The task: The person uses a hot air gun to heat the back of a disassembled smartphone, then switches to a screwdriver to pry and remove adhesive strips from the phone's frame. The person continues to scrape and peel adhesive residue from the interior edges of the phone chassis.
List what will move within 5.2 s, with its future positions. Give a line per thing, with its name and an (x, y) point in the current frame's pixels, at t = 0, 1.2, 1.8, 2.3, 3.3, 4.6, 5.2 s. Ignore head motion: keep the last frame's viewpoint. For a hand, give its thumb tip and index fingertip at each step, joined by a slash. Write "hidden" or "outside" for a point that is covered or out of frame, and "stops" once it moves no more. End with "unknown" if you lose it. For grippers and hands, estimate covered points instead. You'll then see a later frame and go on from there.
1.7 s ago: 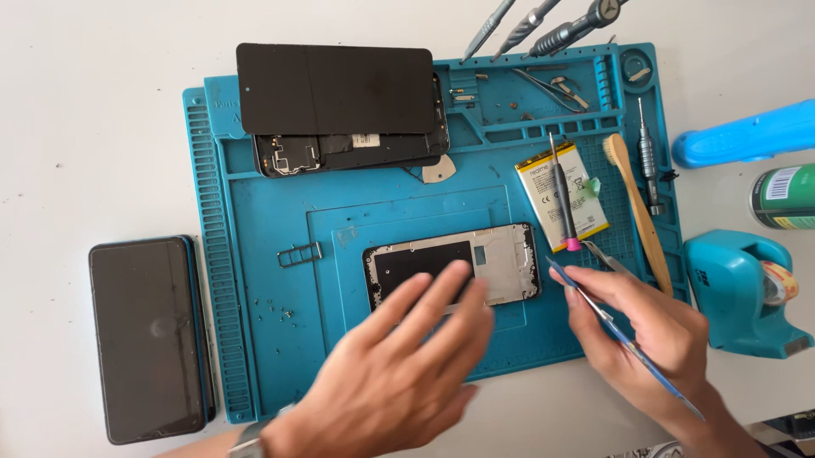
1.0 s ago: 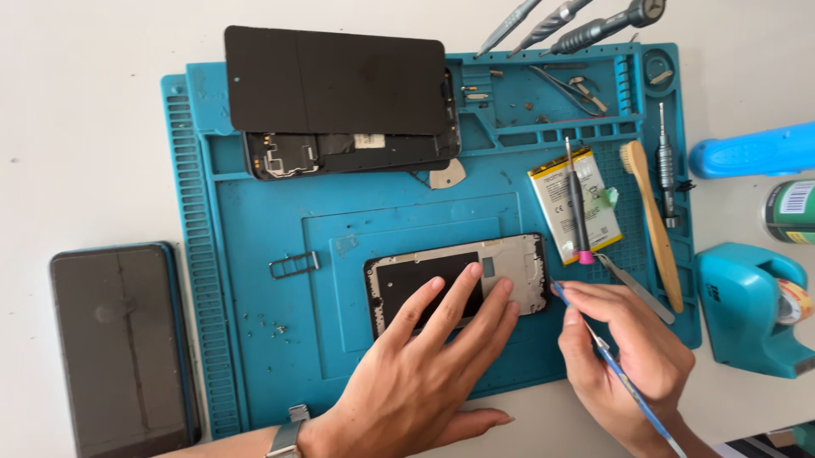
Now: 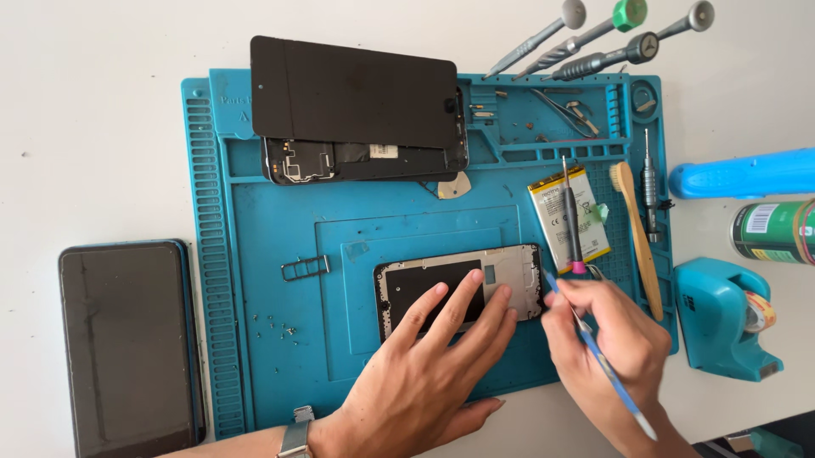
blue-handled scraper knife: (596, 352) (623, 326) (636, 334) (641, 340) (650, 350) (632, 346) (636, 361)
right hand: (556, 298)/(567, 288) (560, 277)/(568, 273) (565, 292)/(576, 293) (568, 307)/(580, 309) (580, 310)/(578, 302) (573, 307)/(577, 299) (577, 318)/(582, 310)

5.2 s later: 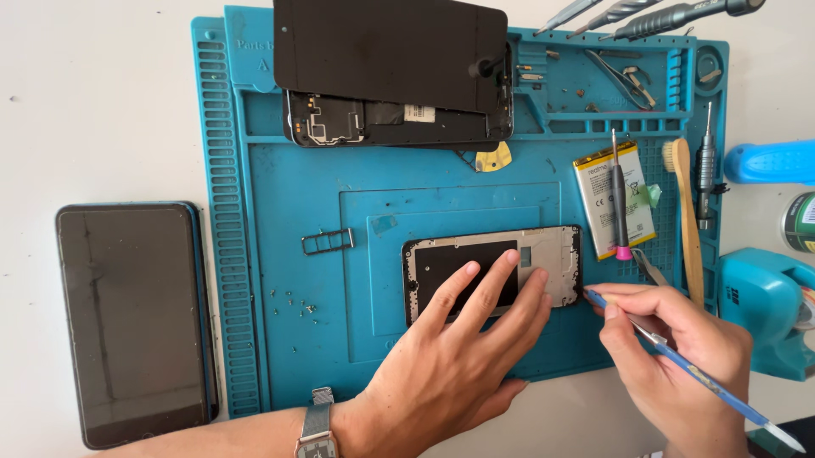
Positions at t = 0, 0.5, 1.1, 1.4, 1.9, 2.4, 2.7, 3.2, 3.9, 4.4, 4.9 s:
blue-handled scraper knife: (671, 355) (661, 366) (663, 363) (667, 355) (681, 353) (690, 325) (698, 338) (684, 331) (674, 339) (684, 282) (672, 282)
right hand: (609, 307)/(614, 298) (599, 299)/(615, 292) (597, 293)/(612, 290) (601, 302)/(610, 297) (606, 310)/(612, 311) (598, 307)/(599, 318) (639, 310)/(635, 314) (700, 388)/(664, 269) (611, 324)/(648, 302) (615, 290)/(608, 277) (605, 303)/(606, 295)

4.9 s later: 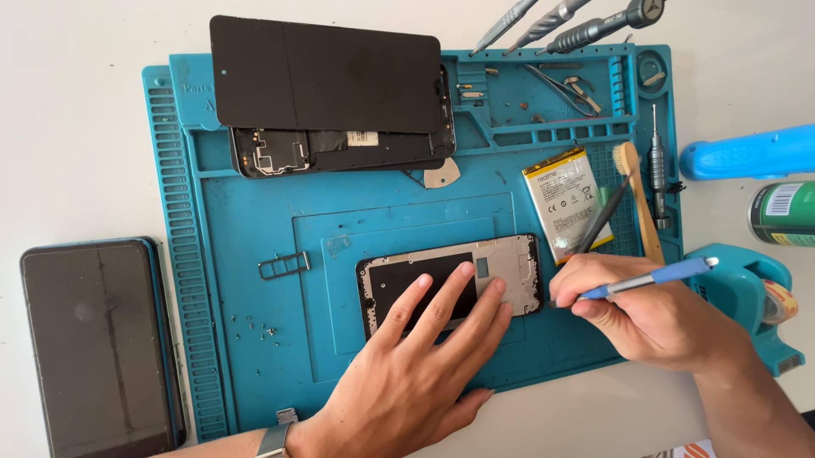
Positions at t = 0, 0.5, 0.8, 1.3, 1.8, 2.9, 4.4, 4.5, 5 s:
blue-handled scraper knife: (630, 282) (623, 292) (599, 301) (599, 283) (604, 273) (603, 317) (641, 326) (635, 324) (666, 279)
right hand: (569, 308)/(570, 300) (561, 313)/(564, 300) (550, 317)/(562, 305) (552, 306)/(566, 300) (549, 300)/(555, 298) (560, 323)/(557, 305) (561, 294)/(563, 280) (557, 300)/(559, 287) (566, 252)/(570, 227)

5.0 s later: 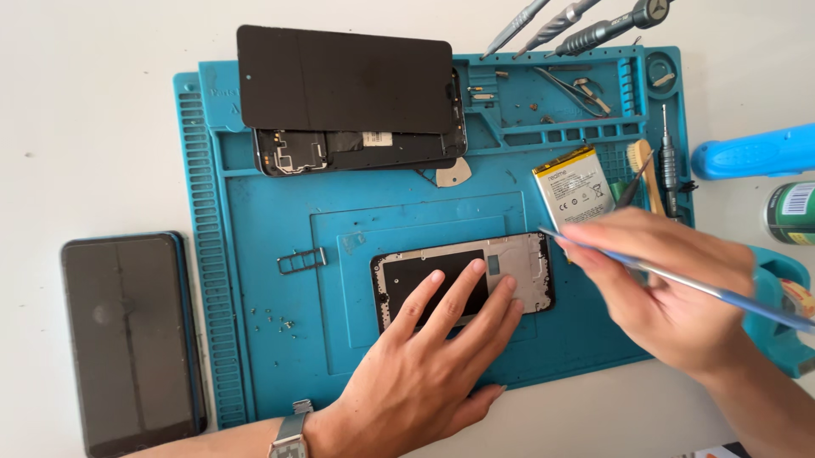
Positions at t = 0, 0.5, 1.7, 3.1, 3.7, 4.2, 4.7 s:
blue-handled scraper knife: (675, 277) (612, 282) (606, 309) (579, 317) (557, 315) (603, 300) (546, 301)
right hand: (574, 251)/(578, 226) (535, 258)/(535, 241) (554, 286)/(545, 257) (545, 296)/(539, 267) (528, 297)/(525, 270) (572, 283)/(566, 251) (532, 273)/(513, 240)

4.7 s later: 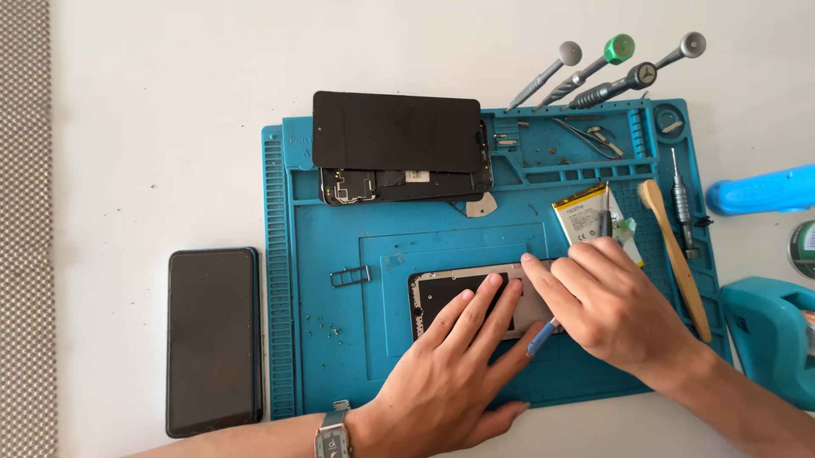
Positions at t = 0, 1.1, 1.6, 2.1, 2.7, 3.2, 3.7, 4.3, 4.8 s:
blue-handled scraper knife: (560, 314) (603, 355) (588, 368) (586, 373) (598, 365) (522, 339) (513, 321) (501, 317) (497, 303)
left hand: (523, 413)/(532, 334) (508, 359)/(496, 314) (505, 360)/(506, 333) (501, 360)/(506, 340) (420, 298)/(426, 291) (368, 253)/(376, 237) (456, 381)/(444, 319) (444, 368)/(441, 315) (440, 362)/(442, 316)
right hand: (548, 290)/(528, 258) (544, 329)/(548, 316) (529, 345)/(535, 327) (526, 347)/(533, 329) (554, 370)/(540, 330) (502, 338)/(494, 312) (506, 327)/(485, 296) (497, 330)/(476, 297) (504, 316)/(486, 291)

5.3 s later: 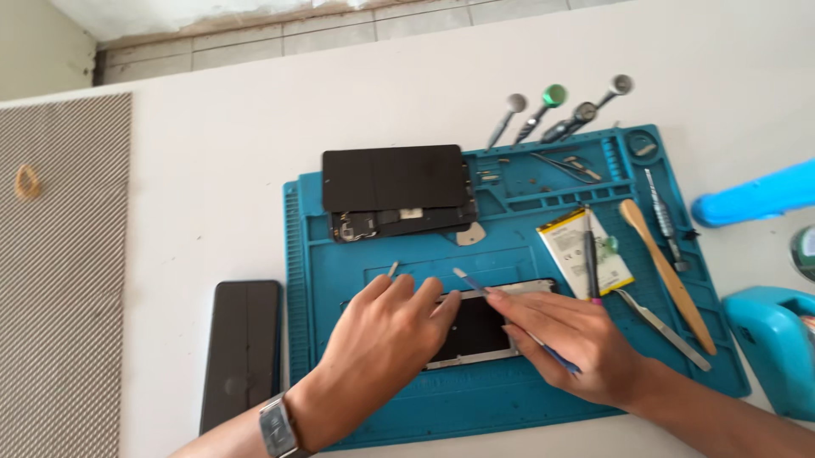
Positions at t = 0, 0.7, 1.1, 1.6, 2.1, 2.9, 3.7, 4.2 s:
blue-handled scraper knife: (516, 319) (526, 316) (524, 319) (539, 327) (542, 321) (562, 310) (562, 300) (558, 299)
left hand: (428, 318)/(442, 299) (431, 286)/(419, 301) (392, 248)/(398, 236) (413, 353)/(416, 336) (426, 346)/(427, 327) (415, 361)/(413, 361) (445, 370)/(439, 361) (444, 375)/(443, 367)
right hand: (510, 329)/(496, 297) (519, 319)/(505, 291) (515, 324)/(501, 297) (543, 332)/(521, 323) (541, 317)/(524, 318) (572, 303)/(550, 305) (565, 299)/(543, 297) (563, 299)/(541, 297)

